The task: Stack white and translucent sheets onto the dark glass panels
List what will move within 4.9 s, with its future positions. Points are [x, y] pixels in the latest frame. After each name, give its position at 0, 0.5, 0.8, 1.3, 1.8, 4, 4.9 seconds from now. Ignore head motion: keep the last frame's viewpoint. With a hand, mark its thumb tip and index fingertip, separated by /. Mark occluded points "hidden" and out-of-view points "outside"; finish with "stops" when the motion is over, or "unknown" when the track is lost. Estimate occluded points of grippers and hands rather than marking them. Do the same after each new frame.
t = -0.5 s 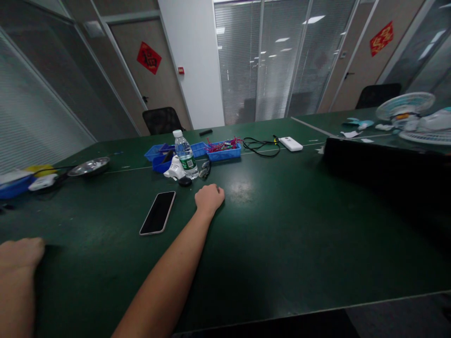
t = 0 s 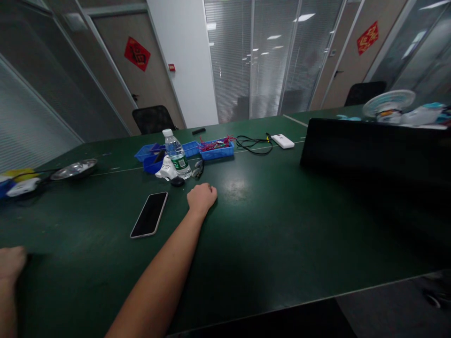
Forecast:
stack of white sheets: hidden [353, 175] [353, 175] [353, 175] [377, 170] [297, 167] [297, 167]
dark glass panel: hidden [315, 213] [273, 214] [253, 211] stops
left hand: [164, 189]/[162, 193] [160, 185]/[160, 193] [153, 180]/[152, 188] [165, 189]/[161, 197] [161, 185]/[157, 194] [165, 195]/[161, 202] [169, 193]/[160, 202]

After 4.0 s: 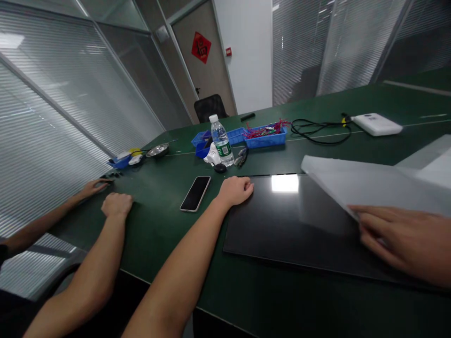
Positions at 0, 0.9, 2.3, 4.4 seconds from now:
translucent gray sheet: hidden [385, 227] [362, 234] [334, 219]
left hand: [204, 187]/[199, 193] [209, 185]/[198, 193] [199, 180]/[200, 177] [197, 183]/[202, 181]

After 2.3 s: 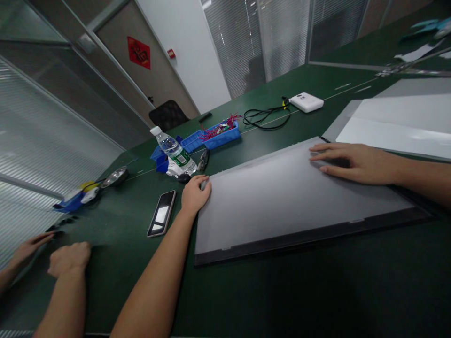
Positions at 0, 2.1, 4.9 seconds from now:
translucent gray sheet: [285, 194] [264, 189] [266, 200]

